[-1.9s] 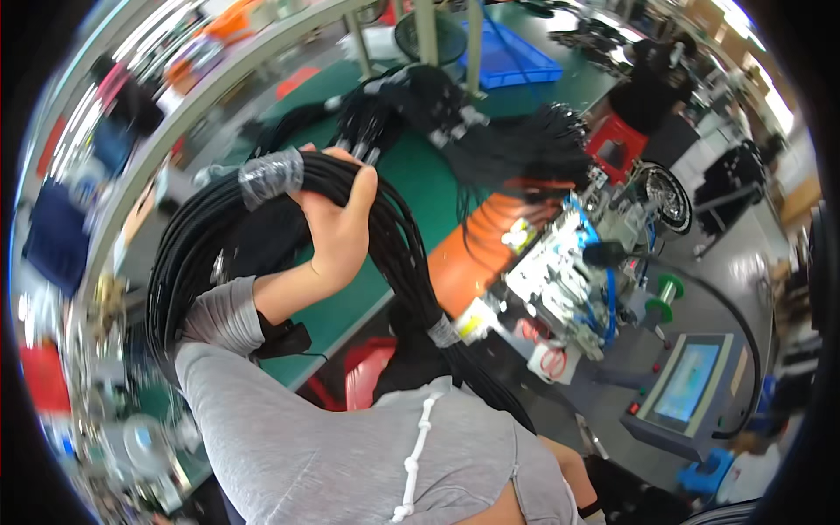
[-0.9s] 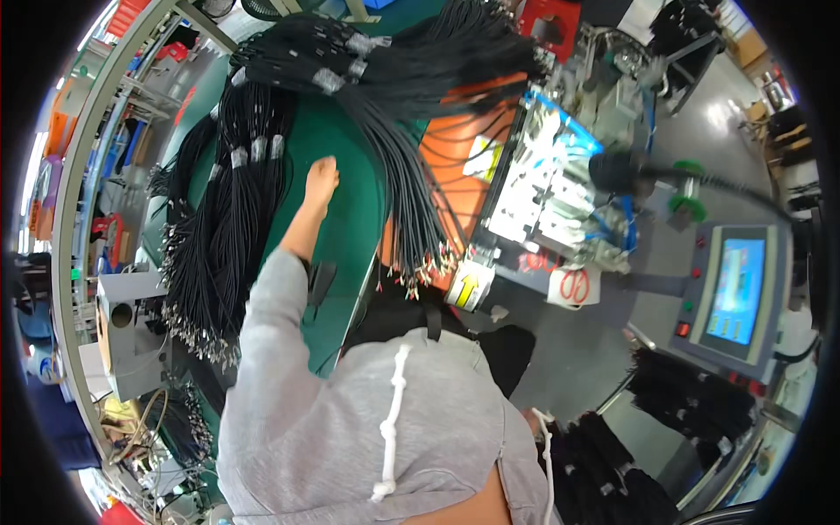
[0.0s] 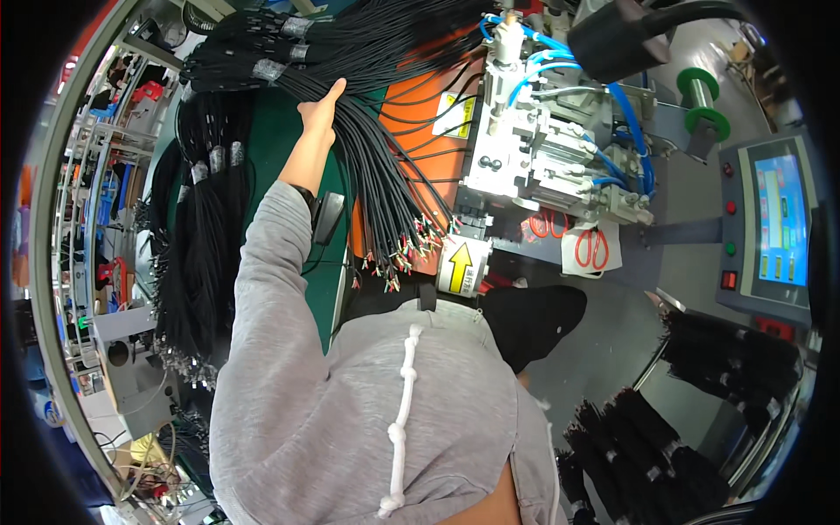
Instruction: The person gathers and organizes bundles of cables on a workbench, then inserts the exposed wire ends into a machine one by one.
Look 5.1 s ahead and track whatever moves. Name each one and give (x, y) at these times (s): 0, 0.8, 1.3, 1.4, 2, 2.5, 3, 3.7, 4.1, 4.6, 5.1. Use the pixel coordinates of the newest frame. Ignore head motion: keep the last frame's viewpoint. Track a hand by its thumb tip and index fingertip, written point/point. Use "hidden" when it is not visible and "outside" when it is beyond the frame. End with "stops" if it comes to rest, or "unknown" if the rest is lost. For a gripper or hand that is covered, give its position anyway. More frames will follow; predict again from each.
taped bundle of black cables: (328, 105) (287, 124) (257, 108) (262, 101) (237, 74) (331, 33) (362, 126) (352, 164) (373, 137) (363, 135) (364, 122)
left hand: (341, 82)/(312, 101) (286, 122)/(299, 118) (244, 78)/(257, 83) (243, 63)/(255, 69) (173, 10)/(172, 14) (259, 71)/(260, 71) (361, 121)/(401, 140) (349, 152)/(353, 156) (312, 179)/(304, 156) (446, 243)/(460, 225) (453, 238)/(467, 224)
right hand: (512, 368)/(513, 364) (338, 164)/(351, 134) (311, 230)/(312, 212) (324, 221)/(323, 200) (363, 266)/(353, 233) (408, 164)/(407, 156) (361, 205)/(346, 214) (363, 170)/(362, 167) (419, 239)/(401, 244) (524, 261)/(501, 259) (484, 243)/(489, 226)

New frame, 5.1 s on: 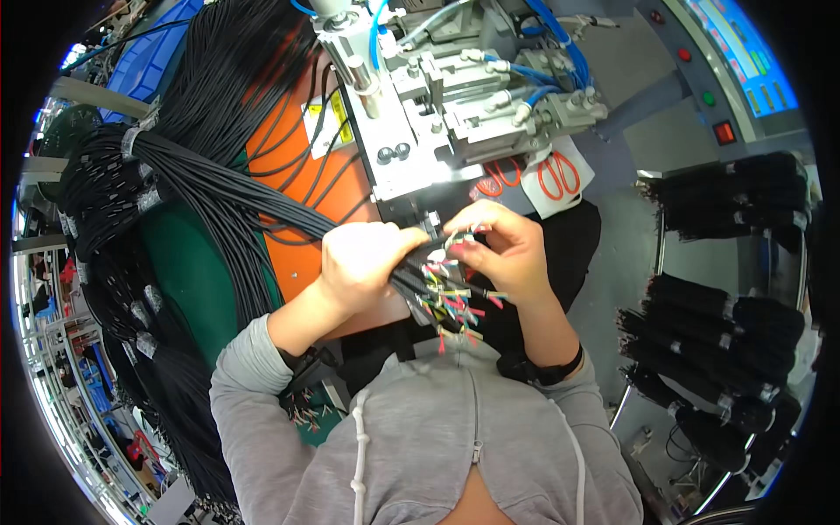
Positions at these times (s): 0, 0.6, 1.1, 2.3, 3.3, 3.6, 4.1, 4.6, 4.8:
taped bundle of black cables: (236, 190) (203, 191) (165, 190) (226, 186) (252, 195) (251, 192) (256, 192) (250, 188) (247, 190)
left hand: (415, 262)/(421, 238) (391, 276)/(378, 245) (281, 165)/(322, 176) (417, 267)/(412, 238) (416, 270)/(419, 236) (416, 265)/(416, 238) (413, 256)/(426, 243) (418, 260)/(430, 233) (421, 262)/(438, 241)
right hand: (454, 249)/(449, 227) (426, 239)/(446, 233) (433, 250)/(451, 249) (425, 258)/(444, 232) (445, 250)/(459, 236) (432, 241)/(447, 232) (451, 255)/(465, 245) (458, 250)/(471, 240) (465, 244)/(470, 237)

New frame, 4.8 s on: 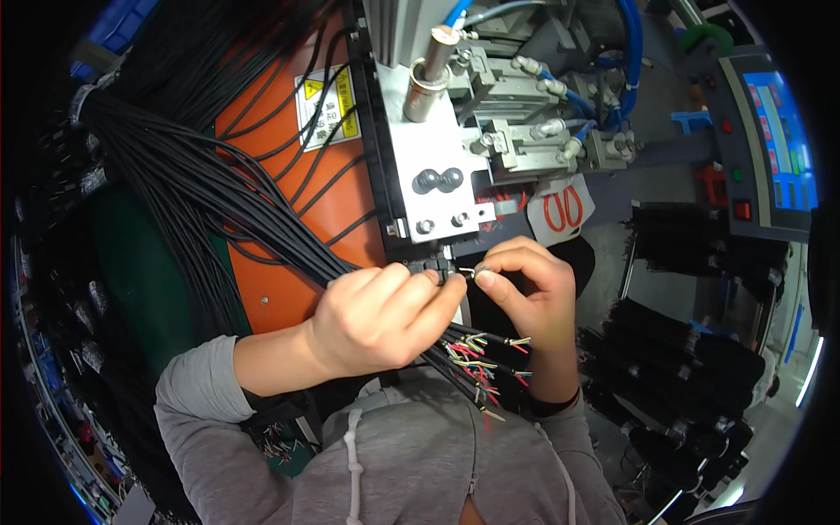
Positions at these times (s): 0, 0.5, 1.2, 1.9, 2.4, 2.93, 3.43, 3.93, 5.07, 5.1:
taped bundle of black cables: (210, 181) (207, 186) (207, 181) (174, 159) (168, 153) (186, 163) (189, 165) (192, 172) (204, 176) (204, 174)
left hand: (427, 297)/(454, 278) (419, 285)/(430, 261) (421, 272)/(429, 256) (406, 286)/(414, 268) (436, 318)/(445, 266) (422, 294)/(416, 283) (411, 305)/(408, 299) (425, 298)/(437, 286) (420, 276)/(445, 253) (419, 275)/(442, 253)
right hand: (477, 280)/(484, 273) (463, 255)/(469, 257) (451, 241)/(463, 239) (471, 312)/(483, 297) (450, 286)/(463, 274) (435, 284)/(447, 266) (446, 283)/(465, 280) (467, 288)/(478, 284) (450, 253)/(460, 250) (451, 251)/(460, 249)

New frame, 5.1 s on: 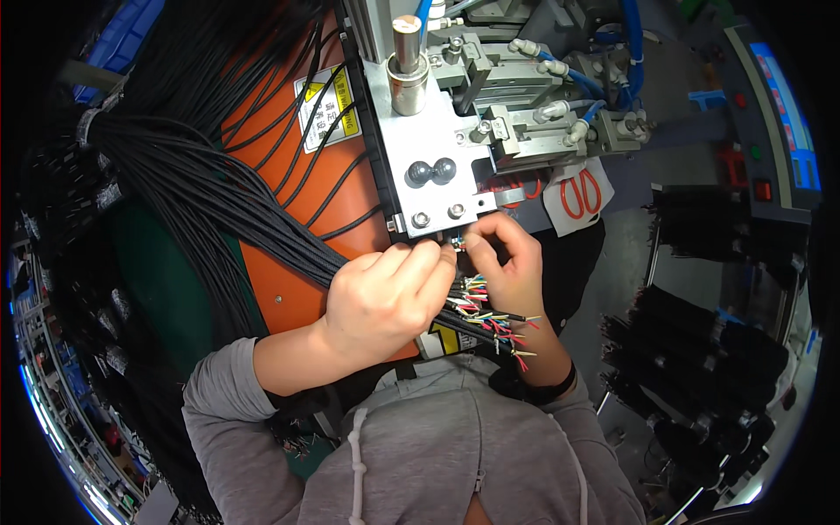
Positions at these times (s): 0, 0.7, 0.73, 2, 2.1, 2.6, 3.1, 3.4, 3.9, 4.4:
left hand: (427, 271)/(450, 248) (388, 278)/(394, 261) (394, 282)/(400, 264) (431, 295)/(444, 266) (432, 294)/(450, 266) (428, 293)/(454, 260) (421, 283)/(443, 251) (417, 287)/(439, 246) (429, 297)/(459, 261) (424, 289)/(443, 257)
right hand: (461, 245)/(470, 242) (460, 274)/(463, 265) (456, 281)/(458, 271) (477, 276)/(491, 267) (471, 287)/(485, 279) (473, 249)/(480, 247) (470, 244)/(476, 244) (471, 252)/(479, 250) (477, 266)/(486, 257) (470, 246)/(476, 249)

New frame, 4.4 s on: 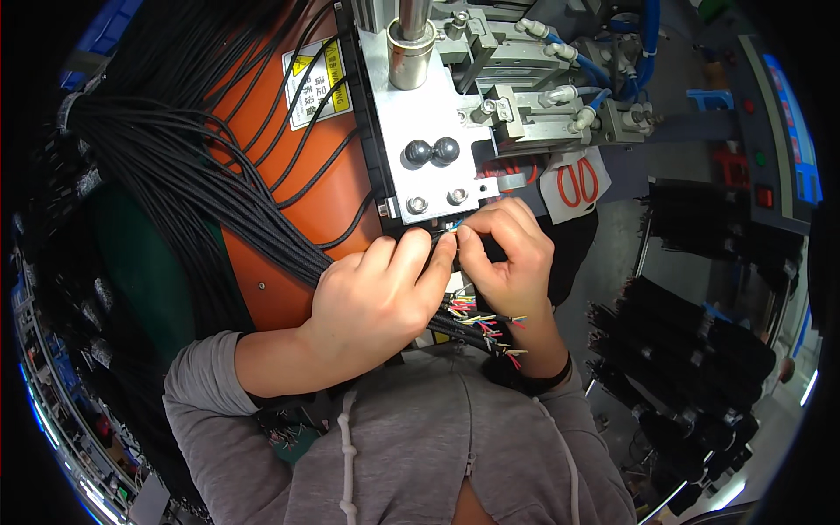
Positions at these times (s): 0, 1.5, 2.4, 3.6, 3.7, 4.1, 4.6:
taped bundle of black cables: (194, 177) (160, 147) (148, 167) (184, 153) (191, 137) (191, 155) (199, 165)
left hand: (417, 270)/(438, 236) (388, 252)/(394, 247) (393, 265)/(389, 261) (430, 265)/(435, 244) (422, 267)/(427, 246) (412, 267)/(427, 242) (416, 263)/(444, 231)
right hand: (467, 225)/(473, 229) (442, 199)/(447, 203) (446, 253)/(451, 238) (443, 272)/(460, 249) (454, 258)/(472, 231) (454, 259)/(466, 248) (464, 226)/(472, 223)

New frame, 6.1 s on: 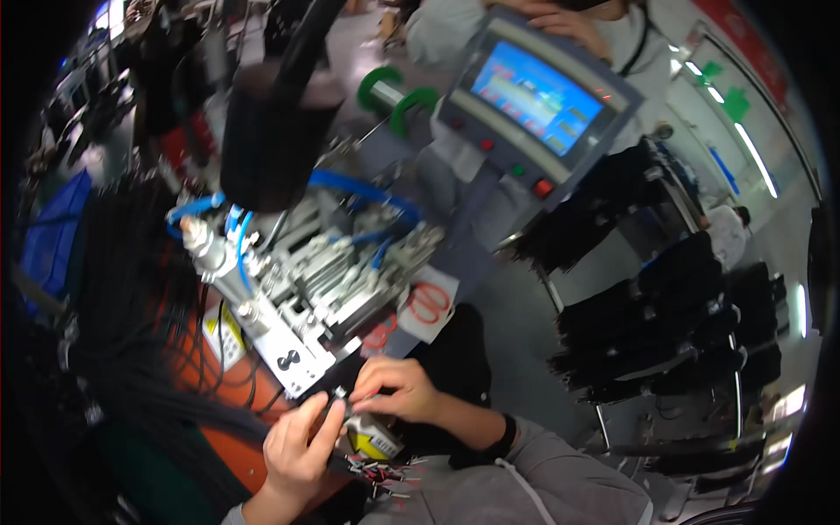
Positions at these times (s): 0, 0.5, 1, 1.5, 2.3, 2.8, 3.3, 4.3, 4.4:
right hand: (357, 406)/(356, 396) (343, 414)/(344, 397) (346, 398)/(356, 388) (369, 401)/(372, 393) (355, 381)/(359, 379) (349, 377)/(355, 377) (359, 424)/(347, 418) (342, 416)/(344, 393) (344, 411)/(345, 390)

